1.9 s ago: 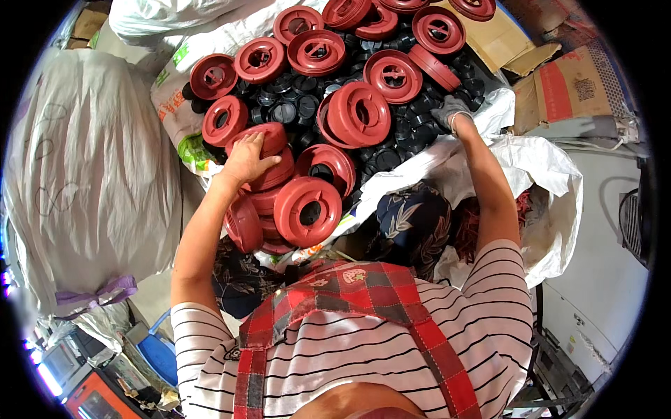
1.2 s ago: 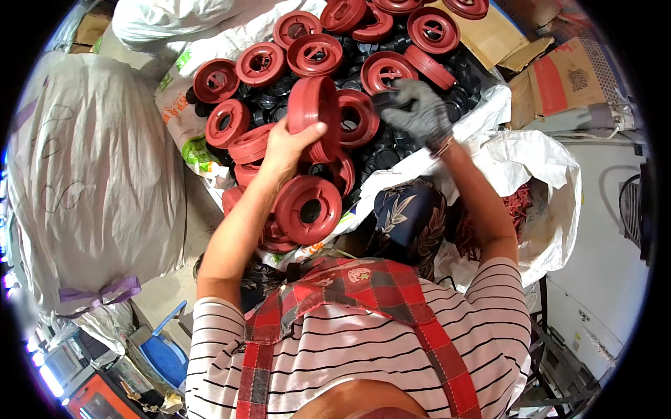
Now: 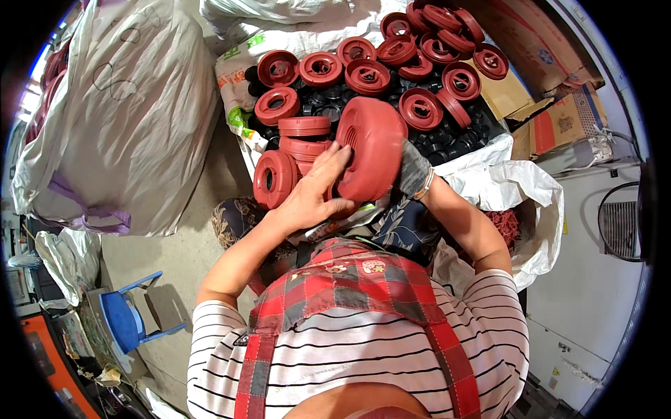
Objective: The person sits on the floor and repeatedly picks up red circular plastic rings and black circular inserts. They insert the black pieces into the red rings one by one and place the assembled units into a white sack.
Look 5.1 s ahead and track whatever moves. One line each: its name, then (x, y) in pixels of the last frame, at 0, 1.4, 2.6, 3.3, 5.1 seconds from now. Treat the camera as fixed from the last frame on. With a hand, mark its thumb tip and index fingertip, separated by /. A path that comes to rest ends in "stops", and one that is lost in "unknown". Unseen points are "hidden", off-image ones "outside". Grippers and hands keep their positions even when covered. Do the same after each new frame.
red plastic ring: (371, 149) (353, 143) stops
red plastic ring: hidden (358, 100) (333, 141) (332, 162) (312, 113)
black threaded insert: hidden hidden (344, 138) (344, 165) (314, 108)
left hand: (351, 204)/(347, 153) (346, 95)/(349, 92) (319, 146)/(327, 131) (317, 156)/(327, 150) (317, 145)/(326, 114)
right hand: (370, 140)/(359, 143) (389, 107)/(386, 106) (349, 156)/(343, 115) (358, 180)/(336, 154) (400, 124)/(398, 120)

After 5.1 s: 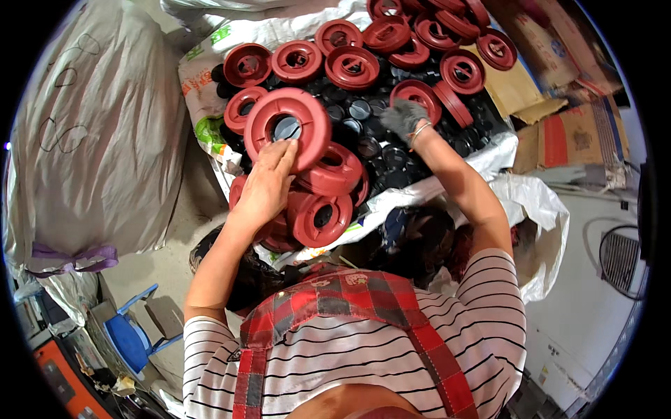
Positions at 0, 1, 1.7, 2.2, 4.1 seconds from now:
red plastic ring: (286, 130) (297, 118) stops
red plastic ring: (415, 103) (356, 210) (406, 112) stops
red plastic ring: (352, 67) (352, 67) (357, 70) (330, 162) hidden
red plastic ring: (297, 61) (297, 61) (297, 61) (297, 61) (338, 149)
left hand: (293, 175)/(300, 139) (302, 206)/(309, 156) (291, 157)/(291, 151) (273, 150)/(287, 123) (273, 146)/(276, 123)
right hand: (393, 125)/(391, 120) (357, 210)/(336, 195) (357, 71)/(353, 68) (307, 130)/(291, 125) (362, 130)/(350, 119)

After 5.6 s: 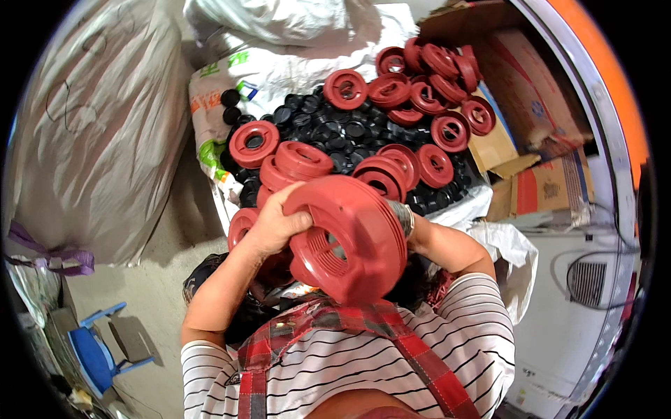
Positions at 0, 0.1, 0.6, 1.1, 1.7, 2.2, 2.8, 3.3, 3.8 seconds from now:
red plastic ring: (346, 239) (371, 248) (375, 296) (377, 294) (348, 240) (370, 240) (338, 242) (343, 233) (366, 224)
black threaded insert: hidden hidden hidden hidden hidden (383, 228) (358, 249) (365, 236) hidden
left hand: (310, 216)/(321, 188) (338, 229)/(339, 194) (362, 275)/(366, 270) (359, 314)/(366, 286) (352, 245)/(347, 222) (372, 257)/(367, 228) (351, 271)/(341, 242) (369, 259)/(356, 234) (356, 294)/(373, 249)
right hand: (351, 232)/(333, 206) (387, 232)/(367, 214) (486, 299)/(494, 290) (424, 197)/(429, 192) (418, 183)/(419, 183) (378, 250)/(391, 215) (357, 271)/(360, 235) (354, 261)/(367, 217) (384, 236)/(365, 218)

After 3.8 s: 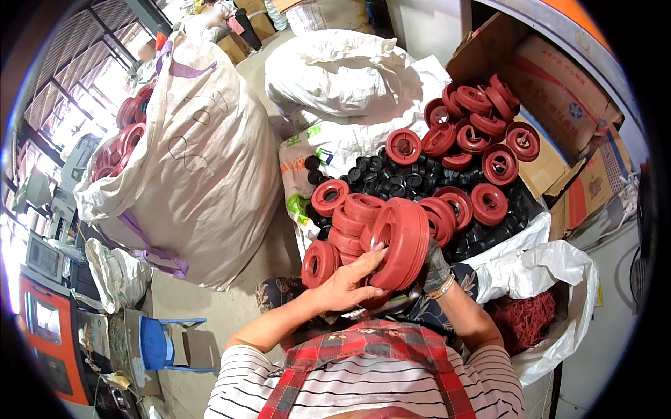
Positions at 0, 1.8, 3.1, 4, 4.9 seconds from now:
red plastic ring: (431, 224) (375, 213) (372, 246) (383, 254) (380, 267)
red plastic ring: (398, 244) (326, 216) stops
black threaded insert: hidden hidden (389, 242) hidden (371, 270)
left hand: (379, 295)/(387, 252) (366, 215)/(373, 207) (356, 255)/(366, 242) (372, 296)/(367, 256) (346, 300)/(366, 276)
right hand: (408, 249)/(395, 237) (461, 207)/(464, 203) (384, 260)/(389, 226) (388, 256)/(379, 242) (376, 290)/(367, 261)

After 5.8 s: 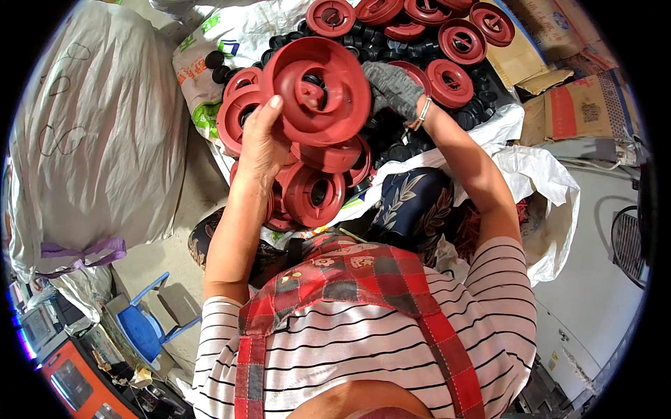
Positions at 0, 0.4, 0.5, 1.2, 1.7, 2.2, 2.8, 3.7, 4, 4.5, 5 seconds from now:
red plastic ring: (407, 82) (407, 82) (407, 82) (407, 82) (407, 82) (407, 82) (395, 85) (314, 130) (320, 160) (306, 199) (310, 204)
red plastic ring: (316, 91) (274, 124) (276, 125) (308, 175) (318, 181) (320, 163) (264, 148) (253, 149) stops
black threaded insert: hidden hidden hidden (321, 180) (312, 168) (303, 157) (263, 147) (260, 152) stops
black threaded insert: hidden hidden hidden hidden hidden hidden hidden hidden (333, 141) (325, 183) (327, 195)
left hand: (273, 103)/(288, 90) (251, 129)/(260, 115) (262, 129)/(266, 116) (283, 194)/(296, 171) (315, 241)/(297, 188) (298, 216)/(304, 181) (286, 169)/(282, 146) (304, 135)/(311, 127) (302, 164)/(312, 144) (284, 194)/(303, 170) (288, 203)/(305, 184)
right hand: (363, 90)/(361, 82) (375, 131)/(374, 126) (368, 128)/(369, 123) (330, 202)/(307, 155) (326, 173)/(312, 159) (330, 141)/(313, 143) (379, 108)/(386, 82) (372, 118)/(379, 99) (334, 164)/(331, 118) (328, 210)/(310, 158) (330, 219)/(311, 174)

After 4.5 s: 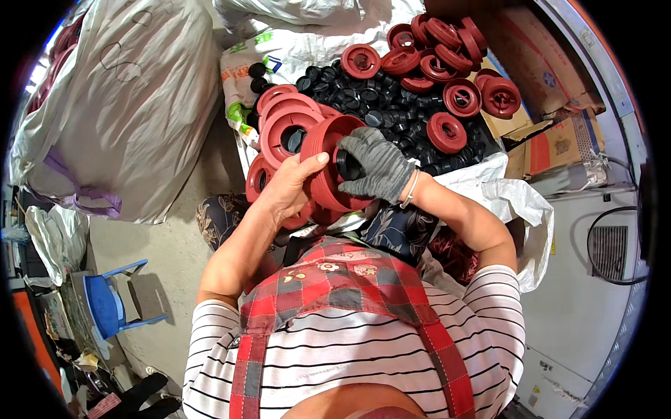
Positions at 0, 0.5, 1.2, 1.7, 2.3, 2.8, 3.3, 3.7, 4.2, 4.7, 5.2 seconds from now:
red plastic ring: (338, 163) (339, 170) (336, 171) (358, 158) (308, 144) stops
red plastic ring: (447, 132) (447, 132) (447, 132) (447, 132) (447, 132) (418, 125) (370, 184) (387, 232) (422, 240) (372, 233) (377, 225)
black threaded insert: (349, 163) (349, 174) (351, 168) (347, 159) (307, 143) stops
left hand: (323, 153)/(336, 148) (323, 163)/(334, 160) (337, 174)/(338, 163) (333, 211)/(341, 164) (308, 196)/(310, 155) (325, 170)/(322, 148) (333, 156)/(344, 143) (368, 218)/(371, 175) (401, 241)/(426, 189) (340, 210)/(350, 167) (355, 238)/(361, 218)
right hand: (346, 188)/(341, 143) (346, 196)/(339, 156) (340, 185)/(351, 147) (362, 150)/(348, 140) (405, 123)/(413, 121) (412, 149)/(410, 130) (445, 175)/(429, 171) (417, 216)/(399, 210) (444, 262)/(432, 240) (507, 231)/(513, 211) (438, 167)/(443, 161)

